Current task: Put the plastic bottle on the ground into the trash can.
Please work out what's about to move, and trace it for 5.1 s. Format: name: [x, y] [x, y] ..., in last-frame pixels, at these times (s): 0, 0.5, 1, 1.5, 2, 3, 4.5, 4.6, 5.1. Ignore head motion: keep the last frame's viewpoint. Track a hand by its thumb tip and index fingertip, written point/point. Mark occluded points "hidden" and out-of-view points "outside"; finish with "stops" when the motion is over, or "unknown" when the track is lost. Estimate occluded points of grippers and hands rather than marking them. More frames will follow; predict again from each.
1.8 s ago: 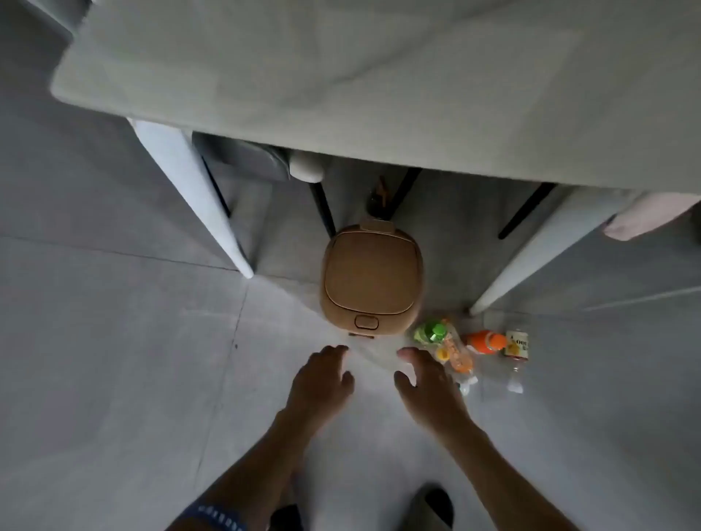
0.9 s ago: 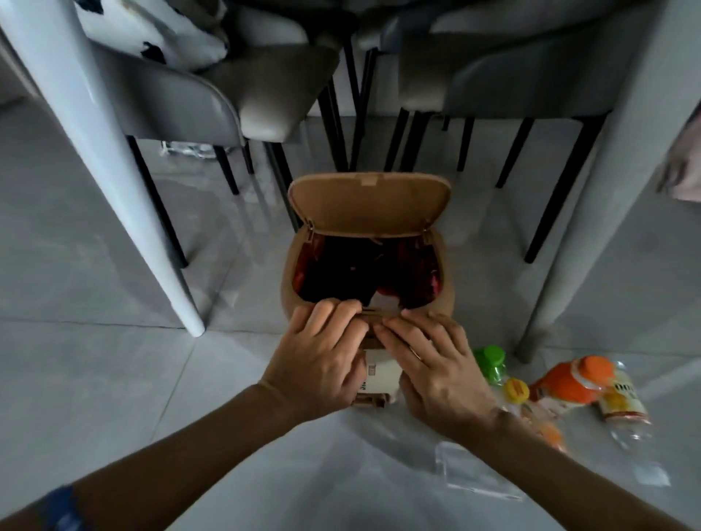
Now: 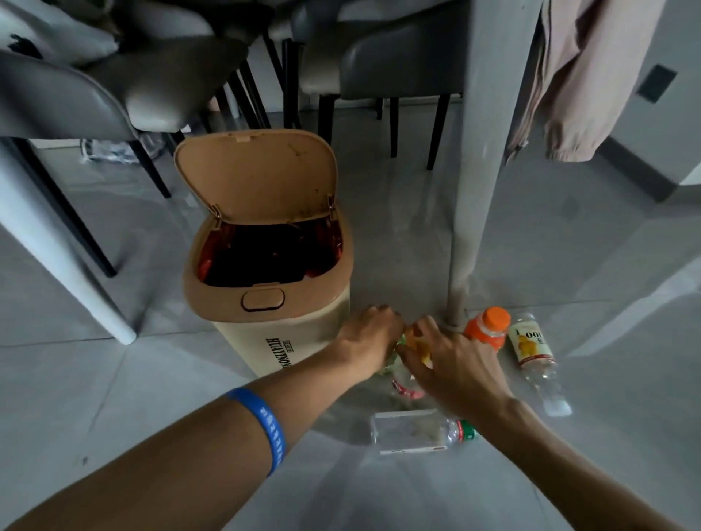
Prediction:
green plastic bottle: [392, 356] [365, 192] [236, 247] [258, 250] [263, 245] stops
red-label bottle with yellow cap: [410, 374] [442, 201] [296, 229] [304, 264] [315, 244] stops
clear water bottle with green band: [422, 431] [422, 431] [422, 431] [422, 431] [422, 431] [424, 276] [246, 266] [244, 266] [233, 259]
orange-label bottle with white cap: [443, 368] [443, 368] [443, 368] [443, 368] [443, 368] [402, 350] [294, 266] [296, 266] [302, 270]
left hand: [394, 330]/[398, 328] [387, 123]/[360, 125] [223, 225]/[228, 209] [238, 239]/[242, 232] [383, 242]/[397, 240] [410, 312]/[441, 252] [246, 257]/[251, 251] [243, 263]/[247, 256] [239, 255]/[243, 242]
right hand: [399, 344]/[414, 328] [450, 167]/[472, 164] [290, 198]/[302, 184] [307, 233]/[311, 222] [426, 269]/[423, 255] [439, 338]/[442, 330] [301, 241]/[300, 236] [308, 237]/[296, 233] [305, 236]/[304, 236]

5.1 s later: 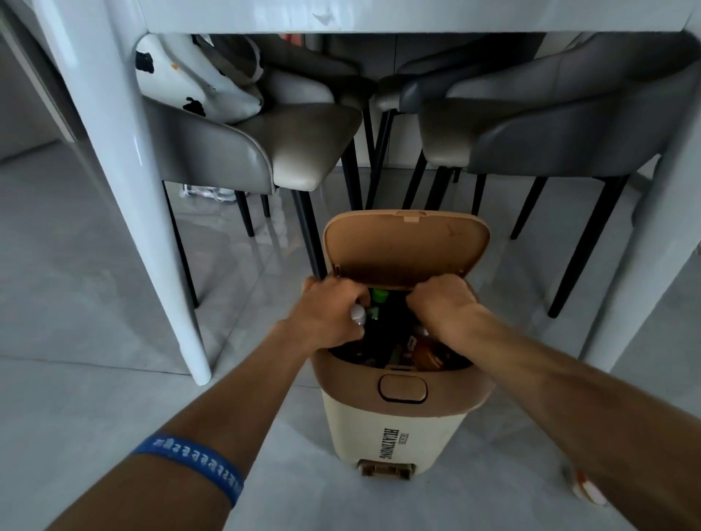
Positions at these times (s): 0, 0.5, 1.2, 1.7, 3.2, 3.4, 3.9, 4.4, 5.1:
clear water bottle with green band: [357, 328] [376, 334] [405, 343] [405, 343] hidden hidden [360, 311] hidden hidden
orange-label bottle with white cap: [425, 349] [446, 356] [446, 356] [446, 356] [446, 356] [446, 356] [446, 356] [446, 356] [443, 338]
orange bottle with orange cap: [588, 485] [588, 485] [653, 487] [675, 415] [347, 348] stops
clear bottle with yellow lemon label: hidden hidden outside [663, 458] [418, 314] [442, 315] [455, 308] [410, 321] [393, 324]
left hand: [361, 324]/[366, 310] [400, 312]/[405, 293] [672, 473]/[697, 436] outside/[698, 364] [376, 326]/[355, 329] [368, 319]/[365, 308] [363, 266]/[363, 264] [432, 314]/[425, 272] [412, 309]/[402, 268]
right hand: [426, 310]/[421, 308] [480, 305]/[455, 286] outside [638, 469]/[680, 461] [423, 265]/[438, 240] [448, 258]/[465, 237] [473, 260]/[494, 236] [441, 304]/[427, 275] [432, 332]/[436, 316]

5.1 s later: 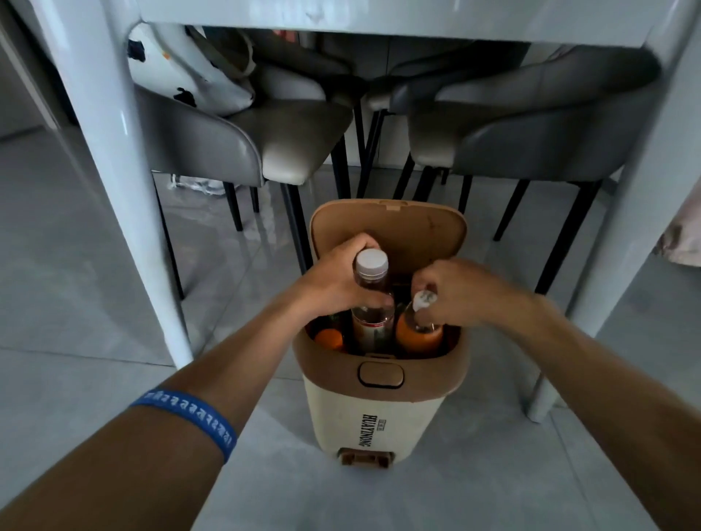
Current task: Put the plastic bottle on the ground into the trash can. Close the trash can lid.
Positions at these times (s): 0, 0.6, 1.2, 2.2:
brown trash can lid: [389, 234] [389, 234] [389, 234] [379, 304]
red-label bottle with yellow cap: hidden [409, 308] [430, 332] hidden
orange-label bottle with white cap: [419, 327] [411, 343] [411, 343] hidden
clear bottle with yellow lemon label: [372, 312] [374, 338] [374, 344] hidden
left hand: [392, 299]/[383, 261] [376, 328]/[374, 325] [337, 226]/[319, 212] [352, 375]/[336, 352]
right hand: [410, 322]/[415, 308] [419, 304]/[421, 287] [476, 245]/[497, 211] [393, 376]/[402, 355]

